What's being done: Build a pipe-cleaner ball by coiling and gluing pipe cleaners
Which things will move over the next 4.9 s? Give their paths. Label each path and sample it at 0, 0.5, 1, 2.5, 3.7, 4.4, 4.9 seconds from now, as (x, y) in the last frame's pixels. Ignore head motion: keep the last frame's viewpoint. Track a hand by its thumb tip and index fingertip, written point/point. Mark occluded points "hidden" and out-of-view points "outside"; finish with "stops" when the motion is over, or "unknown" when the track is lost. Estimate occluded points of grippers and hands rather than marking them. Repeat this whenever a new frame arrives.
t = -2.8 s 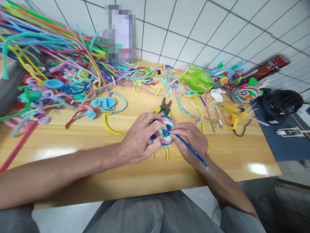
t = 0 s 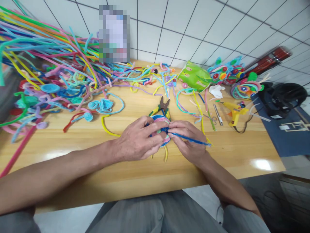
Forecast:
multicolored coiled pipe-cleaner ball: (160, 131) (160, 131) (161, 133) (162, 132) (162, 134) (161, 137) (160, 139)
dark blue pipe cleaner: (189, 138) (189, 137) (189, 138) (188, 133) (187, 130) (187, 131) (185, 129)
left hand: (162, 140)/(164, 138) (160, 141)/(163, 138) (158, 142)/(167, 137) (160, 145)/(165, 136) (160, 147)/(171, 140) (163, 146)/(169, 134) (166, 148)/(168, 132)

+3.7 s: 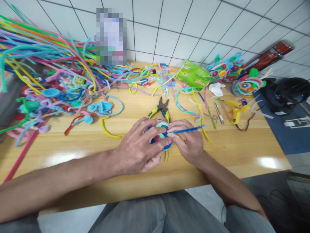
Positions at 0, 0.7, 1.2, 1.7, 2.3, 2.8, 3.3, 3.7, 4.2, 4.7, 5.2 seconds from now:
multicolored coiled pipe-cleaner ball: (160, 135) (160, 138) (159, 139) (160, 140) (159, 141) (161, 142) (160, 139) (160, 141) (160, 144) (160, 143) (159, 140)
dark blue pipe cleaner: (186, 130) (186, 131) (184, 129) (182, 127) (183, 129) (181, 128) (181, 133) (179, 133) (180, 134) (181, 132) (181, 130)
left hand: (159, 148)/(170, 141) (162, 146)/(168, 134) (165, 148)/(167, 133) (166, 148)/(167, 134) (158, 148)/(166, 138) (161, 149)/(167, 139) (169, 152)/(163, 134) (170, 153)/(162, 135) (157, 140)/(164, 132) (161, 153)/(166, 135) (162, 150)/(168, 136)

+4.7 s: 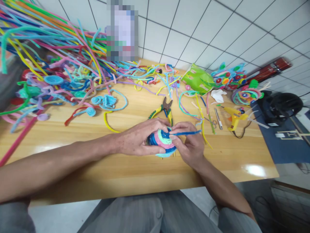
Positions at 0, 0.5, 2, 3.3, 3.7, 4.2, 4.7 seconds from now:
multicolored coiled pipe-cleaner ball: (163, 142) (163, 139) (155, 104) (168, 121) stops
dark blue pipe cleaner: (186, 133) (186, 131) (168, 70) (185, 106) (185, 104) (187, 104) (187, 106)
yellow-handled needle-nose pliers: (167, 154) (167, 154) (167, 154) hidden (208, 141) (202, 132) (199, 128)
left hand: (163, 152)/(171, 135) (165, 149)/(172, 136) (161, 118)/(154, 93) (169, 133)/(170, 114) stops
right hand: (172, 135)/(170, 134) (172, 134)/(172, 134) (172, 124)/(172, 127) unknown

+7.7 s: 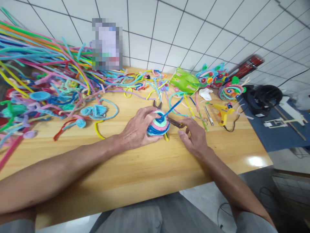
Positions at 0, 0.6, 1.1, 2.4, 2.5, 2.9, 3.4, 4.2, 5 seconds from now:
yellow-handled needle-nose pliers: (180, 126) (170, 121) (167, 120) (169, 120) (169, 121) (169, 121) (169, 121) (176, 125) (173, 130)
right hand: (179, 131)/(176, 124) (171, 126)/(169, 119) (167, 126)/(167, 122) (171, 125)/(169, 122) (172, 125)/(170, 123) (171, 126)/(169, 124) (170, 126)/(169, 123) (175, 126)/(178, 123) (160, 111)/(167, 115)

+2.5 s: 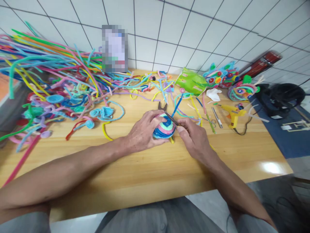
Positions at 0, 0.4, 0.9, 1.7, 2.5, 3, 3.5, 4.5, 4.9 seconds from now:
dark blue pipe cleaner: (177, 107) (176, 106) (177, 108) (174, 107) (174, 109) (176, 115) (187, 120) (190, 123) (191, 124)
yellow-handled needle-nose pliers: (175, 123) (175, 124) (175, 123) (182, 127) (179, 134) stops
right hand: (178, 127)/(175, 125) (176, 128)/(175, 126) (176, 129)/(174, 125) (181, 128)/(184, 125) (166, 113)/(172, 117) (169, 119)/(172, 121) (173, 120)/(174, 121) (169, 131)/(166, 123) (199, 118)/(198, 124)

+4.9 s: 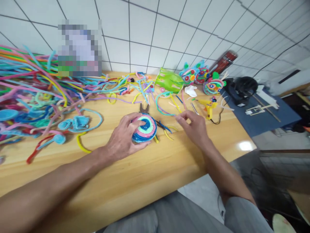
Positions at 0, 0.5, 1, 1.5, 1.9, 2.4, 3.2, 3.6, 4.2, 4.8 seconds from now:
yellow-handled needle-nose pliers: (167, 133) (169, 130) (168, 122) (169, 125) (163, 127) (157, 130) (155, 131) (154, 130) (156, 128) (156, 128)
right hand: (178, 115)/(178, 121) (167, 131)/(166, 127) (171, 120)/(172, 119) (171, 130)/(169, 129) (166, 131)/(158, 125) (161, 133)/(152, 123) (160, 132)/(157, 126) (160, 132)/(158, 127) (162, 132)/(159, 124) (162, 132)/(159, 125)

